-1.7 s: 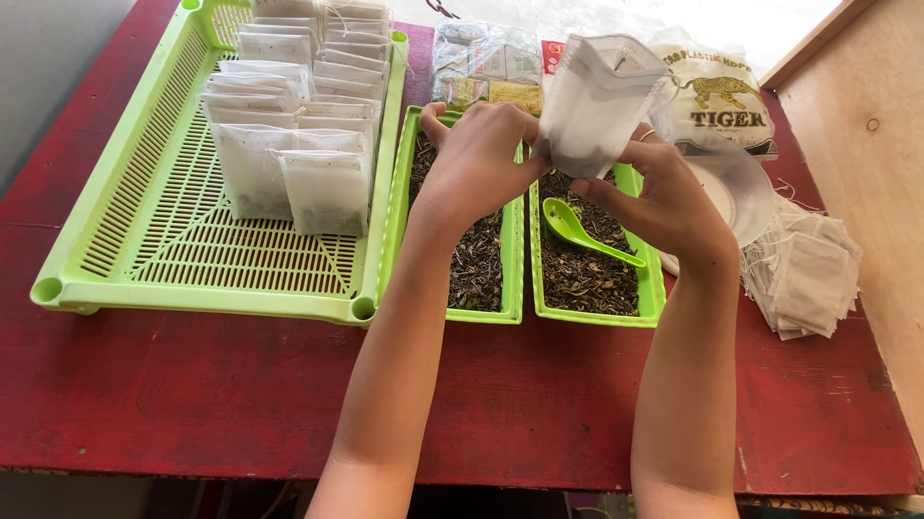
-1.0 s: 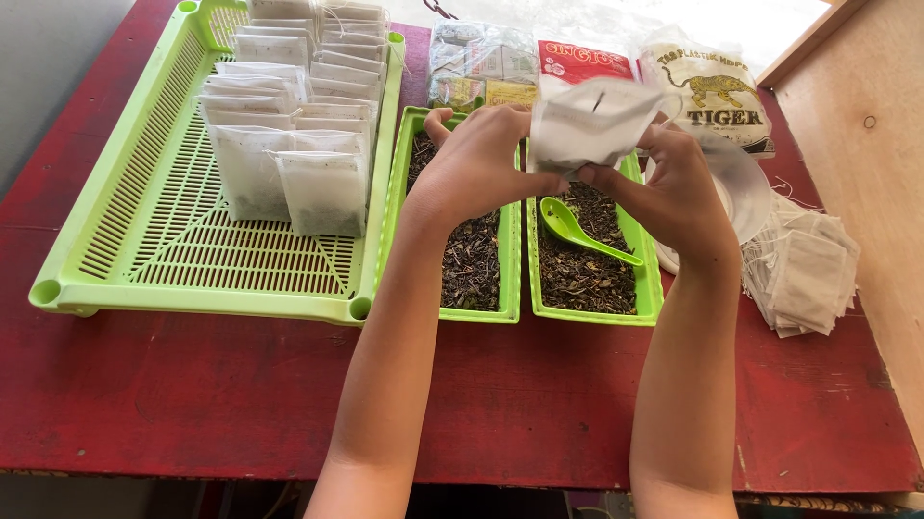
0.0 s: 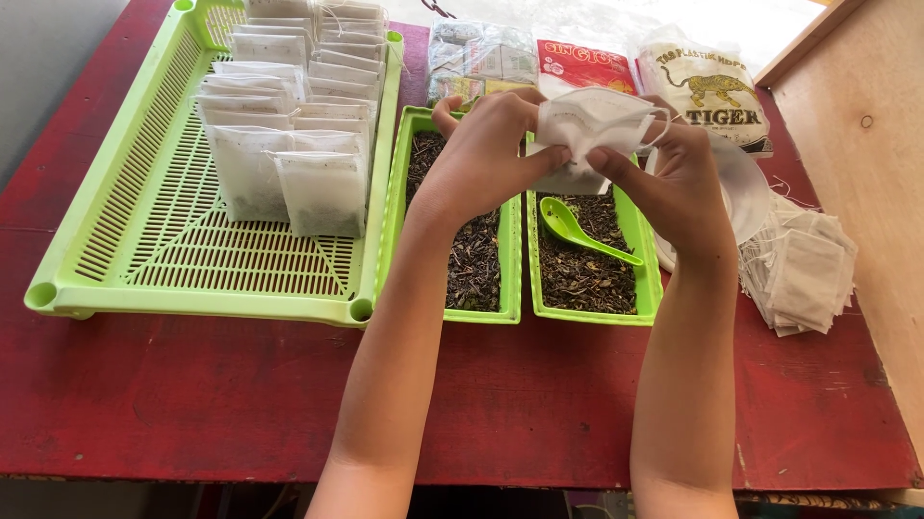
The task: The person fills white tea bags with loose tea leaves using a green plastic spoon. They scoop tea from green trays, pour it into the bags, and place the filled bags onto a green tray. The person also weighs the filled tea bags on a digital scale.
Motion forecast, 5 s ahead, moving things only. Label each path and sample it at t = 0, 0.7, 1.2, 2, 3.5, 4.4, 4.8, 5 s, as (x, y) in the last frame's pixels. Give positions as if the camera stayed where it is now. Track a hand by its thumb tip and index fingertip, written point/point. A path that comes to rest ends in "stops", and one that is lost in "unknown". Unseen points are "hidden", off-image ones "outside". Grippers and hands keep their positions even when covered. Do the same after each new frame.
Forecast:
white tea bag filled with tea: (586, 138) (582, 143) (564, 160) (562, 150) (738, 158) (725, 152) stops
left hand: (564, 149)/(555, 163) (577, 130)/(565, 142) (563, 128)/(558, 129) (552, 123)/(549, 122) (730, 125)/(728, 128) (714, 110)/(719, 113) (713, 113)/(715, 124) (712, 115)/(711, 123)
right hand: (589, 151)/(595, 150) (601, 151)/(602, 148) (605, 136)/(608, 136) (605, 120)/(613, 120) (784, 143)/(793, 146) (809, 167)/(803, 151) (812, 171)/(803, 162) (809, 170)/(799, 161)

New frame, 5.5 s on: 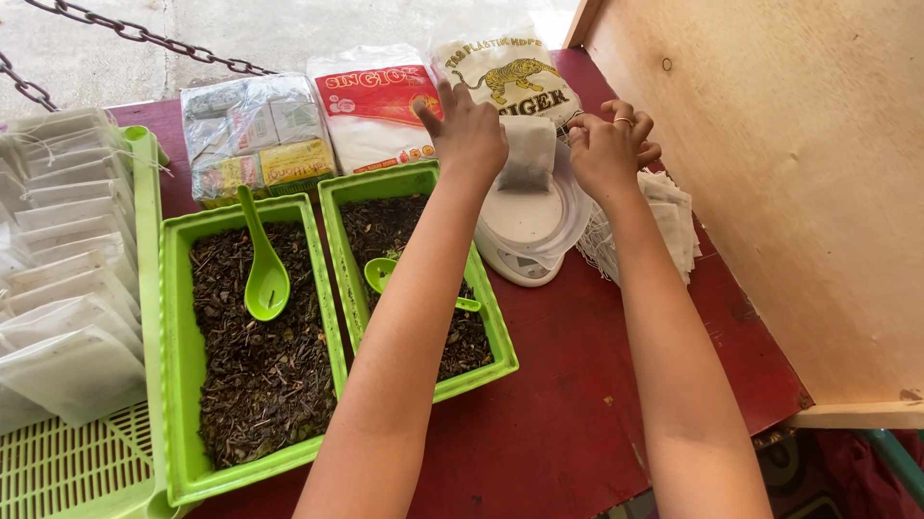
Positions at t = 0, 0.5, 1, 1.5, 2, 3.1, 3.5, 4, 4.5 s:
white tea bag filled with tea: (527, 153) (531, 145) (544, 140) (505, 150) (307, 203) outside outside outside outside
left hand: (489, 134)/(489, 131) (503, 127)/(498, 113) (510, 123)/(508, 123) (466, 133)/(463, 128) (256, 191)/(251, 187) outside outside (38, 333)/(19, 315) (420, 218)/(421, 217)
right hand: (577, 132)/(568, 133) (556, 129)/(556, 130) (577, 133)/(579, 130) (551, 140)/(552, 142) (363, 191)/(366, 187) (49, 379)/(47, 370) (32, 367)/(14, 344) (138, 293)/(142, 285) (466, 204)/(467, 194)

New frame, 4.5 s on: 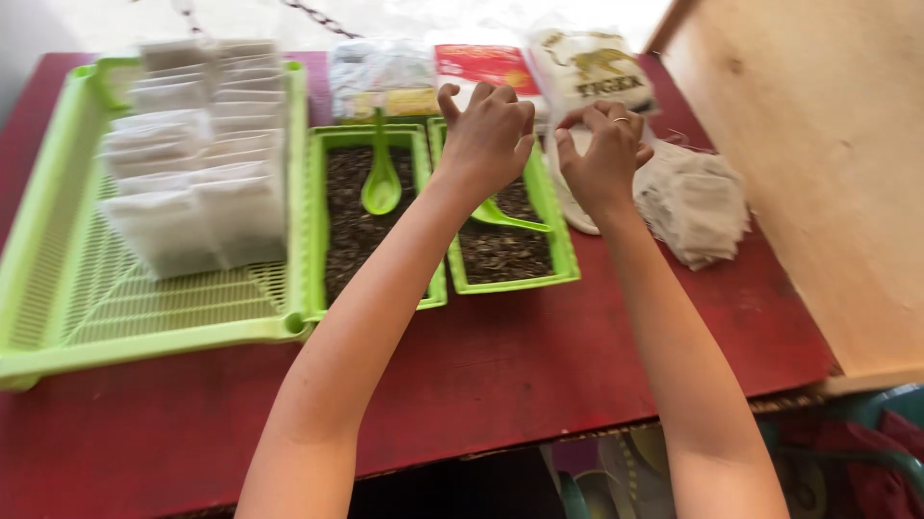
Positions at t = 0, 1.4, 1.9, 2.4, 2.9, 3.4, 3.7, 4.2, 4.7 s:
white drawstring tea bag: hidden (708, 210) (617, 114) (423, 125) (411, 160) (419, 183) (417, 192) (411, 176) (410, 169)
left hand: (524, 137)/(525, 137) (683, 185)/(692, 182) (587, 114)/(583, 113) (397, 102)/(395, 107) (385, 147)/(390, 141) (399, 154)/(399, 155) (423, 161)/(418, 161) (414, 154)/(397, 129) (395, 142)/(393, 145)
right hand: (560, 135)/(561, 128) (724, 197)/(734, 190) (635, 121)/(640, 113) (439, 107)/(442, 109) (435, 149)/(432, 139) (431, 161)/(429, 154) (408, 160)/(429, 162) (414, 155)/(423, 151) (407, 149)/(419, 145)

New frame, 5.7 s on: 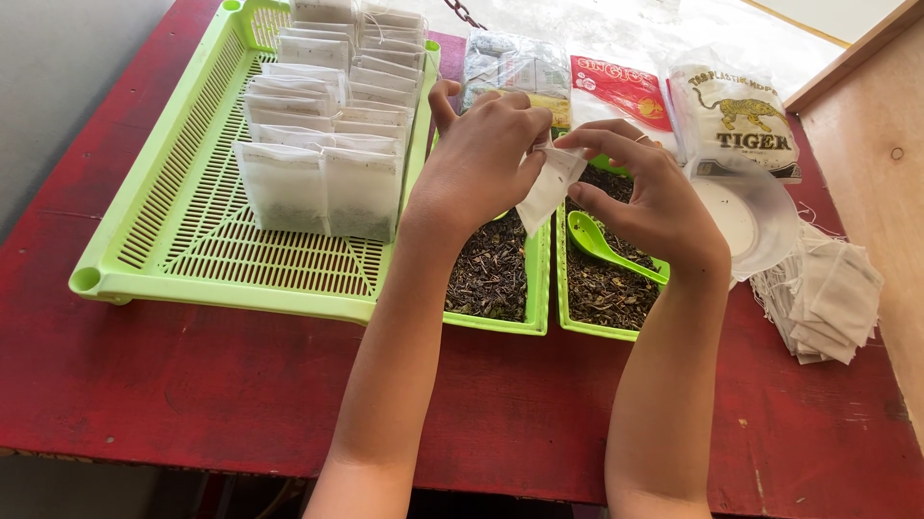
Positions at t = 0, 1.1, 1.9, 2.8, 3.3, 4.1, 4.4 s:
white drawstring tea bag: (549, 187) (565, 175) (580, 164) (590, 146) (597, 143) (614, 141) (641, 135)
left hand: (539, 149)/(539, 155) (561, 141)/(557, 154) (546, 135)/(542, 143) (580, 131)/(564, 132) (583, 133)/(572, 141) (599, 172)/(585, 160) (599, 127)/(561, 100)
right hand: (573, 187)/(557, 148) (580, 160)/(585, 134) (611, 150)/(619, 142) (608, 131)/(609, 129) (617, 119)/(621, 87) (639, 118)/(635, 110) (672, 105)/(665, 102)

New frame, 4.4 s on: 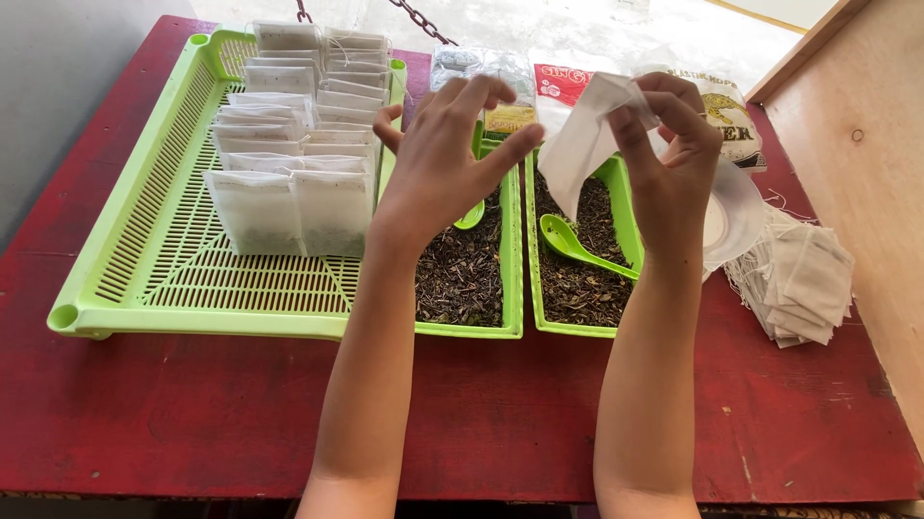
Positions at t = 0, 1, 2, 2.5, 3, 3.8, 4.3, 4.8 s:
white drawstring tea bag: (586, 138) (505, 141) (514, 146) (519, 148) (518, 149) (523, 157) stops
green plastic spoon: (576, 247) (576, 247) (576, 245) (574, 210) (618, 178) (620, 245) (605, 227) (595, 258)
left hand: (541, 134)/(510, 110) (498, 175)/(507, 143) (520, 175)/(502, 147) (524, 177)/(507, 148) (519, 175)/(504, 148) (522, 183)/(506, 163) stops
right hand: (610, 108)/(606, 105) (591, 182)/(598, 171) (616, 275)/(617, 272) (596, 183)/(604, 187) (632, 165)/(649, 166) (657, 227)/(656, 227) (624, 213)/(626, 209) (618, 233)/(621, 229)

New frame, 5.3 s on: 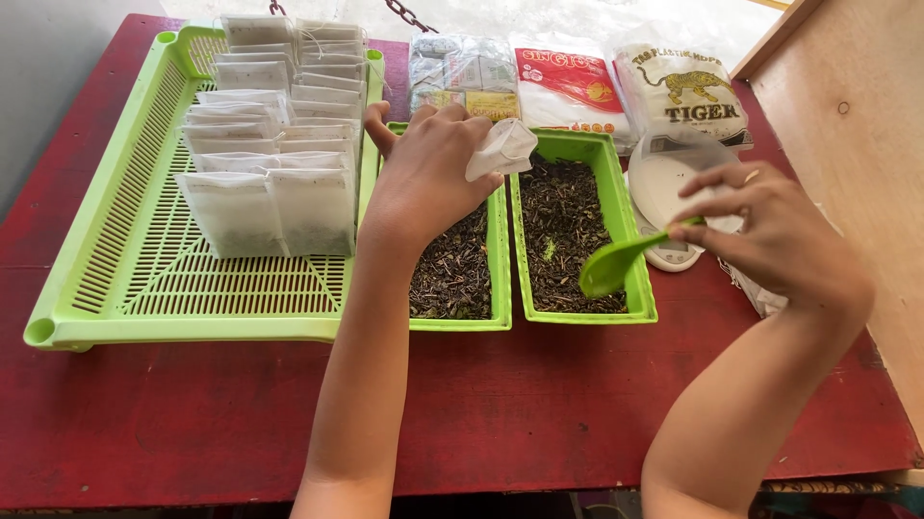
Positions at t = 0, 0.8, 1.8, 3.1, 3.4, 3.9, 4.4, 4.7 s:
white drawstring tea bag: (502, 150) (503, 154) (509, 163) (517, 172) (531, 184) (516, 155) (498, 137) (505, 134)
green plastic spoon: (628, 255) (574, 232) (592, 216) (614, 157) (605, 153) (579, 116) (573, 227) (576, 250)
left hand: (501, 179)/(487, 158) (484, 177)/(485, 157) (489, 198)/(485, 181) (504, 214)/(503, 176) (522, 227)/(506, 202) (538, 175)/(509, 179) (509, 158)/(487, 140) (518, 159)/(496, 143)
right hand: (671, 238)/(667, 227) (601, 213)/(602, 211) (615, 193)/(619, 185) (718, 121)/(705, 134) (682, 128)/(674, 145) (661, 151)/(652, 135) (604, 196)/(610, 211) (608, 216)/(623, 211)

